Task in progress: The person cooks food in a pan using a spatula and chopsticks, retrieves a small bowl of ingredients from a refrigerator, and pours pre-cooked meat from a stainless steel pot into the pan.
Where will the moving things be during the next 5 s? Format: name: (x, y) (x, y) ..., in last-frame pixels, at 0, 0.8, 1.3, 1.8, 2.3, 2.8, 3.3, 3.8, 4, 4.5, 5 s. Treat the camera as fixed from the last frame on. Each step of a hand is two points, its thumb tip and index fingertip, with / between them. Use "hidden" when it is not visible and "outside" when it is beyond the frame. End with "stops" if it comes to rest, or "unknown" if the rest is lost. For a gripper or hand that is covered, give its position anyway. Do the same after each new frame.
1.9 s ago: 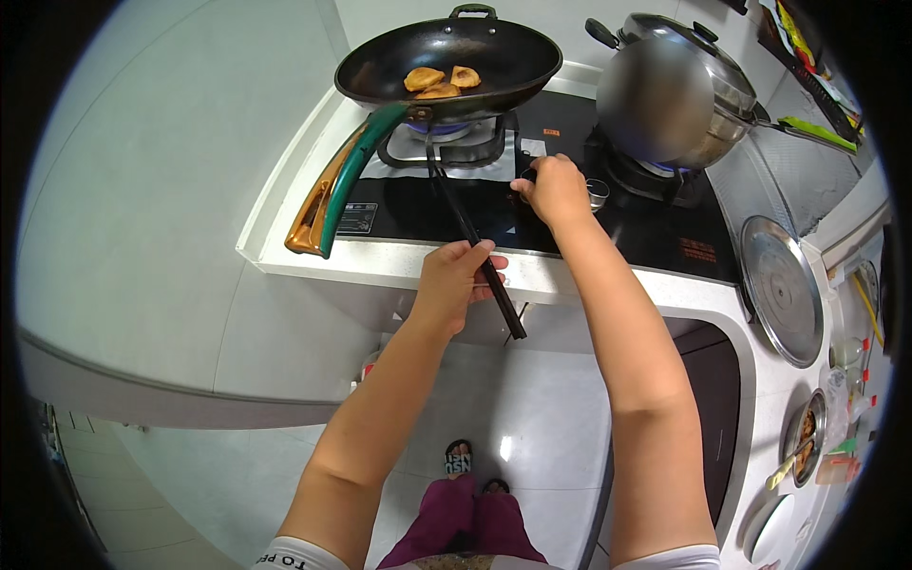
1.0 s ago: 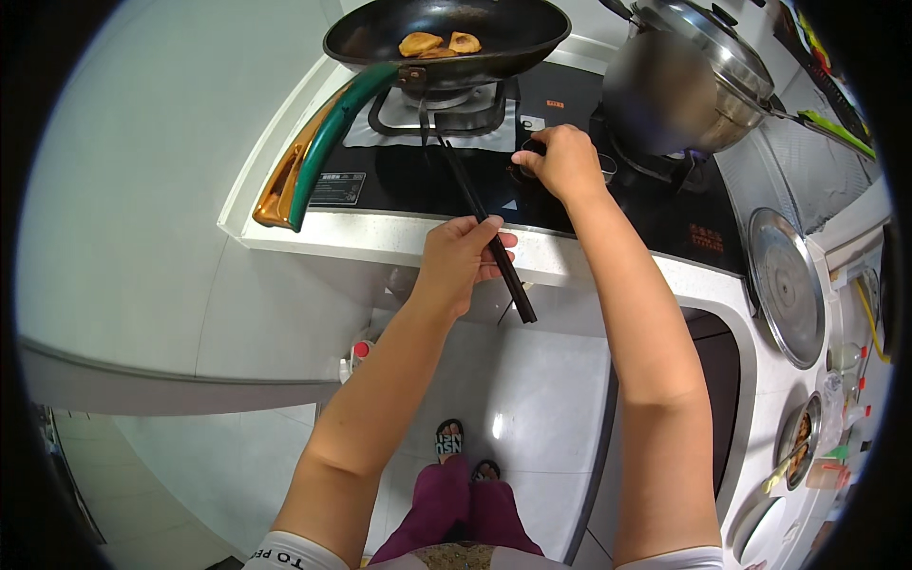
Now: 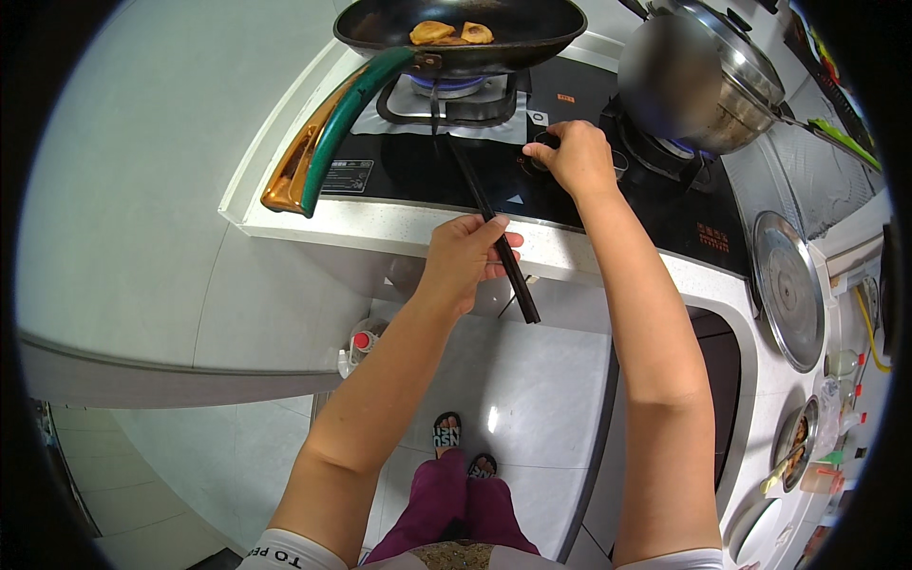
black chopsticks: (493, 228) (495, 227) (548, 282) (762, 180) (574, 15) (526, 35) (531, 25) (519, 39) (521, 31) (507, 27) (488, 13)
golden fried dumpling: (476, 33) (476, 33) (476, 33) (476, 33) (476, 33) (476, 33) (476, 33) (457, 55) (456, 52) (456, 36) (451, 26)
left hand: (507, 215)/(506, 227) (510, 214)/(509, 226) (545, 249)/(554, 258) (467, 57)/(387, 14) (407, 140)/(399, 139) (397, 137)/(385, 150) (466, 92)/(440, 69) (456, 86)/(434, 74) (460, 86)/(438, 76) (462, 91)/(442, 79) (461, 93)/(442, 84)
right hand: (526, 149)/(554, 132) (529, 152)/(547, 133) (566, 299)/(569, 240) (725, 136)/(722, 99) (582, 7)/(570, 11) (519, 24)/(528, 35) (520, 6)/(531, 23) (540, 19)/(534, 33) (535, 10)/(535, 25) (505, 2)/(512, 16) (476, 6)/(488, 15)

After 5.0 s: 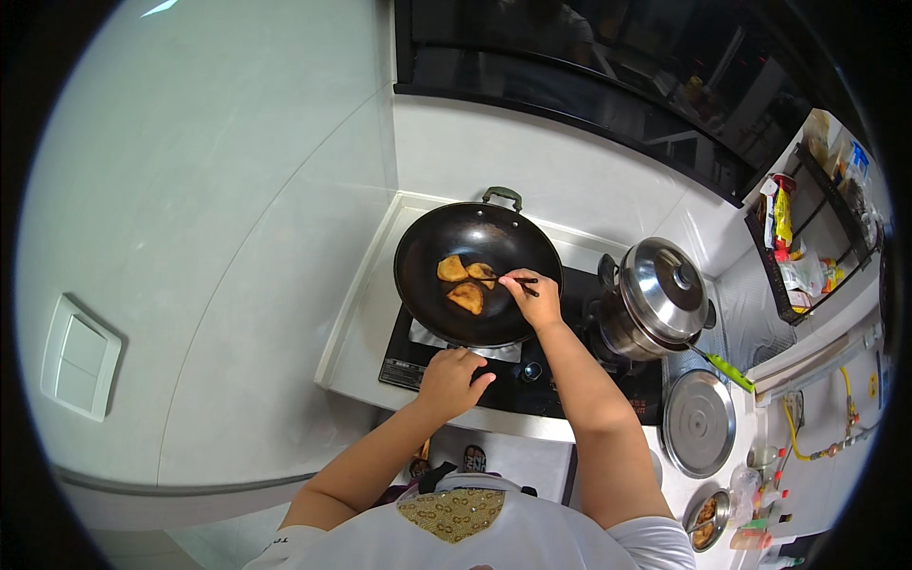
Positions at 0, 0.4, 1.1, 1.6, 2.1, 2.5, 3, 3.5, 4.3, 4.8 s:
black chopsticks: (510, 282) (541, 283) (516, 275) (536, 295) (518, 294) (521, 298) (505, 285) (485, 264) (495, 269) (513, 278)
golden fried dumpling: (452, 268) (452, 268) (452, 268) (452, 268) (452, 268) (452, 268) (452, 268) (437, 257) (439, 270) (448, 299)
golden fried dumpling: (482, 274) (482, 274) (471, 270) (474, 292) (473, 283) (474, 281) stops
right hand: (504, 278)/(510, 279) (547, 267)/(547, 274) (529, 260)/(528, 268) (538, 281)/(539, 289) (517, 286)/(519, 291) (518, 292)/(521, 293) (524, 270)/(518, 277) (492, 253)/(492, 261) (516, 251)/(509, 261) (523, 261)/(519, 269)

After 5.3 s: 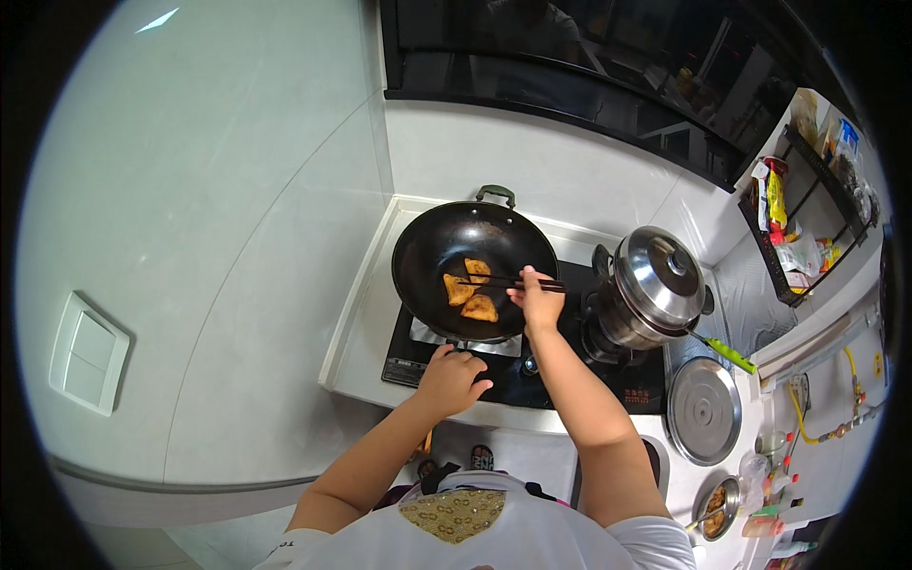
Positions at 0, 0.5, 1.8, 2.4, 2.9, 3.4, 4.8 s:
black chopsticks: (510, 282) (537, 297) (509, 349) (477, 324) hidden hidden hidden
left hand: (488, 385)/(481, 370) (489, 385)/(482, 370) (488, 384)/(482, 370) (458, 385)/(456, 372) (534, 468)/(542, 456) outside unknown
right hand: (527, 266)/(521, 274) (550, 275)/(544, 285) (494, 346)/(499, 336) (467, 358)/(472, 329) (522, 449)/(544, 421) outside unknown

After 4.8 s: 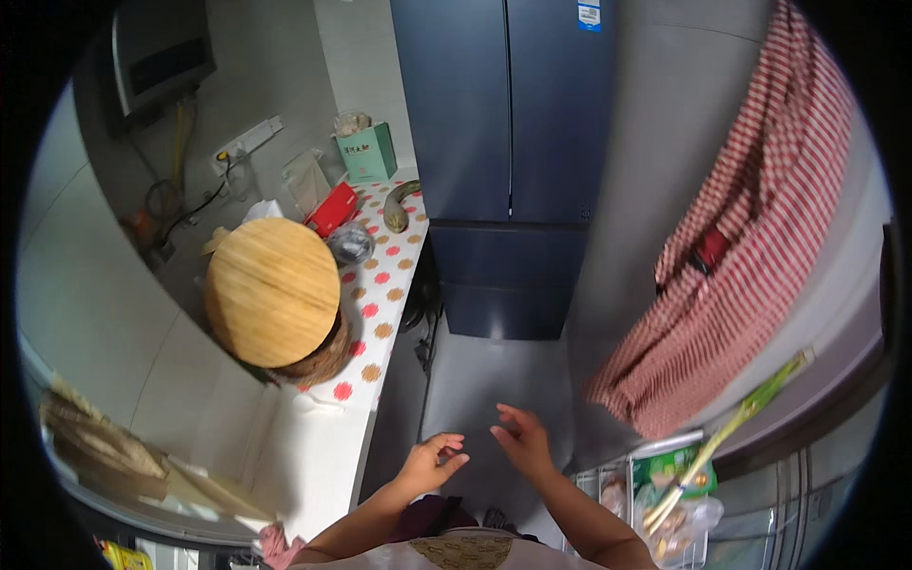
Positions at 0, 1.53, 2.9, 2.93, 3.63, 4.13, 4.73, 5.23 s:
plain blue refrigerator door: (456, 107) (451, 92) (390, 72) stops
blue refrigerator door with sticker: (559, 107) (584, 103) (639, 94) stops
white bowl of sliced cucumber: hidden (533, 79) (526, 77) (525, 78) (520, 73) (507, 172) (407, 309) (375, 313)
left hand: (466, 458)/(460, 438) (459, 236)/(478, 252) (491, 134)/(488, 133) (491, 135)/(488, 134) (498, 140)/(495, 141) (492, 182)/(490, 175) (407, 328)/(397, 329) (400, 320)/(399, 325)
right hand: (494, 430)/(501, 407) (546, 257)/(545, 259) (529, 70)/(537, 85) (528, 70)/(537, 85) (521, 81)/(529, 85) (517, 187)/(528, 183) (430, 302)/(430, 301) (431, 295)/(429, 288)

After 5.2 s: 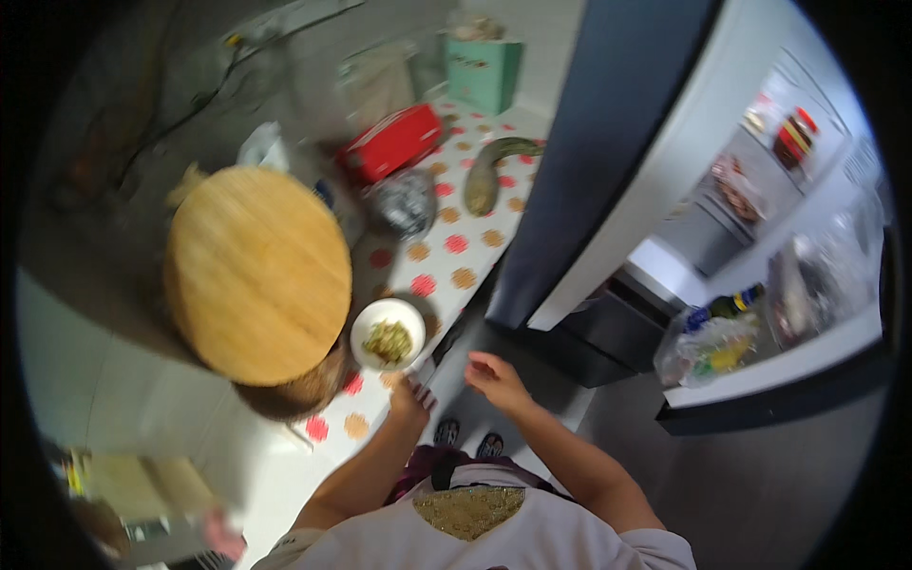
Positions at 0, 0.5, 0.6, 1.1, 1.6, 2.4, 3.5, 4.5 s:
plain blue refrigerator door: (627, 150) (637, 117) (641, 105) (648, 73) (641, 82) (646, 129) hidden hidden
blue refrigerator door with sticker: (777, 363) (863, 332) (860, 319) (821, 208) (811, 198) (738, 259) hidden hidden
white bowl of sliced cucumber: (388, 335) (386, 336) (386, 336) (386, 336) (386, 336) (386, 336) (318, 559) outside
left hand: (414, 366)/(412, 365) (592, 297)/(577, 253) (609, 290)/(606, 253) (662, 259)/(679, 220) (656, 254)/(680, 214) (463, 336)/(455, 332) outside/(338, 568) outside
right hand: (466, 375)/(470, 353) (769, 408)/(777, 432) (760, 400)/(772, 426) (694, 310)/(730, 305) (656, 268)/(691, 248) (482, 339)/(489, 303) (343, 527)/(328, 511) outside

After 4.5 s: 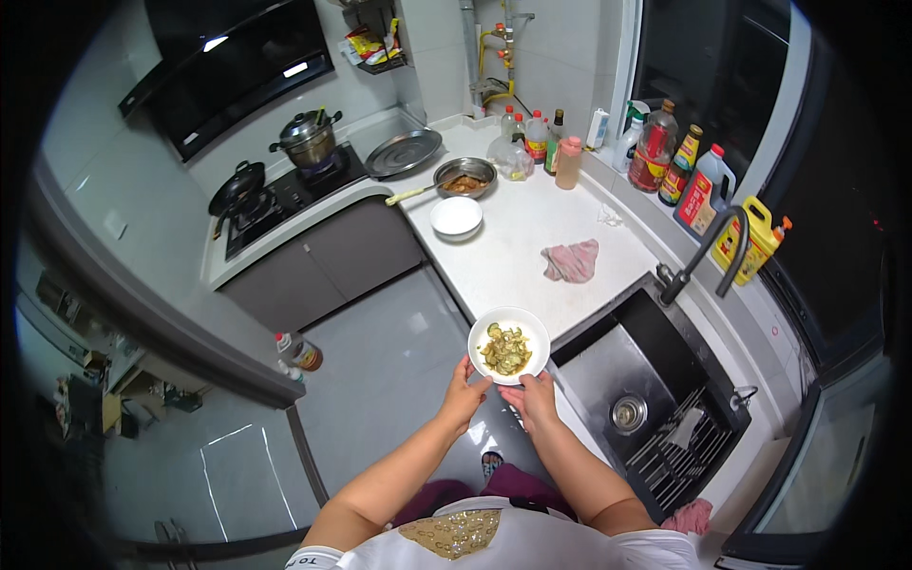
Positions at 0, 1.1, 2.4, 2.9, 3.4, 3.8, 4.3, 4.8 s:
white bowl of sliced cucumber: (509, 345) (520, 219) hidden hidden hidden hidden hidden hidden
left hand: (491, 376)/(471, 355) (482, 238)/(486, 240) (226, 216)/(226, 215) stops
right hand: (521, 376)/(530, 368) (518, 241)/(526, 250) (233, 201)/(234, 198) (262, 159)/(267, 164) (265, 169)/(266, 174) (248, 174)/(252, 179) (258, 169)/(261, 175) (264, 163)/(265, 169)

